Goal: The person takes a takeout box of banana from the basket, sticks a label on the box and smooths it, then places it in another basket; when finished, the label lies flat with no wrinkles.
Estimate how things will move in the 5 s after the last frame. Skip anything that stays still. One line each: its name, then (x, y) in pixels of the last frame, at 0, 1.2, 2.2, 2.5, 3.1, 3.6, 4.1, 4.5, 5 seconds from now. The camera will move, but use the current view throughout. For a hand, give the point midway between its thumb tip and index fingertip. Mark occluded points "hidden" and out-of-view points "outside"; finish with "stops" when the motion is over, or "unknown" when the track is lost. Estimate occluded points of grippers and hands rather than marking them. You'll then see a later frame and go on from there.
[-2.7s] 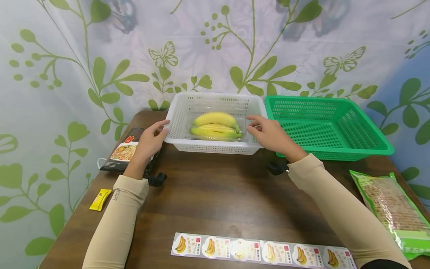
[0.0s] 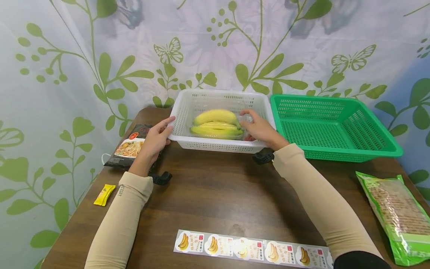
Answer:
clear plastic box of bananas: (217, 123) (229, 111) (236, 126) (241, 142) (246, 162) (250, 178) (255, 183) (256, 185) (251, 186)
right hand: (244, 117) (262, 104) (283, 125) (288, 140) (297, 161) (299, 175) (302, 183) (299, 185) (294, 187)

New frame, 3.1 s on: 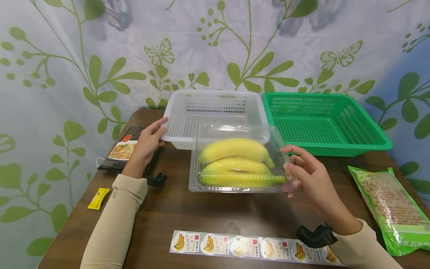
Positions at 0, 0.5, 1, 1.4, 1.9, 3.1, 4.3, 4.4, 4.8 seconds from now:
clear plastic box of bananas: (238, 159) (242, 175) (247, 180) (248, 182) (244, 183) (239, 182) stops
left hand: (168, 122) (168, 121) (168, 121) (168, 120) (168, 120) (168, 120) (162, 117) (163, 117) (172, 135)
right hand: (287, 157) (290, 170) (293, 179) (290, 181) (286, 183) (280, 181) (279, 199) (269, 208) (253, 235)

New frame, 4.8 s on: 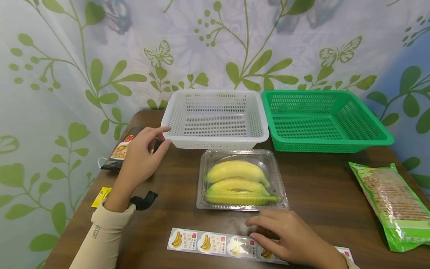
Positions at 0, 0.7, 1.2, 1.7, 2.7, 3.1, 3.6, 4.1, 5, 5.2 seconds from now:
left hand: (172, 136) (191, 233) (190, 244) (188, 245) (190, 243) (188, 238) (184, 247) (186, 245) (186, 239) (187, 239)
right hand: (252, 232) (233, 252) (232, 249) stops

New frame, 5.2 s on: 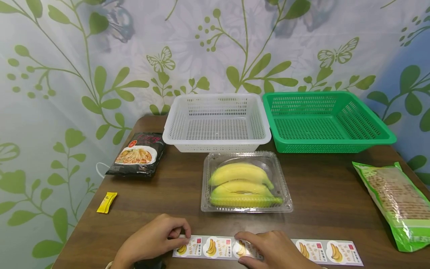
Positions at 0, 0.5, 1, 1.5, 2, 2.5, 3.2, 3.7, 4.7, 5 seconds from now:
banana label sticker: (189, 246) (189, 245) (193, 243) (196, 226) (207, 214) (217, 200) (243, 175) stops
left hand: (192, 242) (191, 242) (189, 240) (192, 225) (202, 213) (214, 198) (244, 173) (246, 175) (248, 172) (248, 170)
right hand: (239, 250) (239, 250) (239, 250) (253, 231) (293, 186) (290, 179) (285, 180) stops

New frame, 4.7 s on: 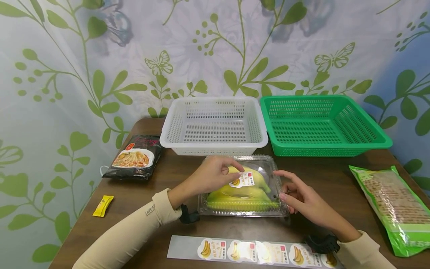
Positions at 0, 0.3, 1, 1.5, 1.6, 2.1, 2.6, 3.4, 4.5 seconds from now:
left hand: (245, 175) (245, 173) (222, 173) (205, 162) (205, 163) (201, 170) (205, 170) (212, 178) (213, 178)
right hand: (281, 184) (282, 183) (282, 184) (283, 184) (284, 183) (309, 167) (377, 145) (391, 139) (388, 140)

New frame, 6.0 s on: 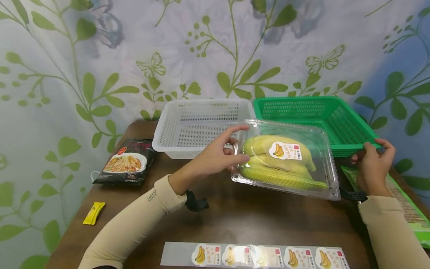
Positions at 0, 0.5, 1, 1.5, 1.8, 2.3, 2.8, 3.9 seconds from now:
clear plastic box of bananas: (284, 158) (299, 146) (300, 128) (308, 121) (312, 118) (314, 119) (313, 121) (310, 126)
banana label sticker: (286, 151) (298, 135) (299, 116) (308, 110) (312, 107) (314, 110) (314, 113) (309, 119)
left hand: (253, 144) (264, 129) (269, 114) (283, 106) (289, 104) (294, 107) (295, 109) (289, 116)

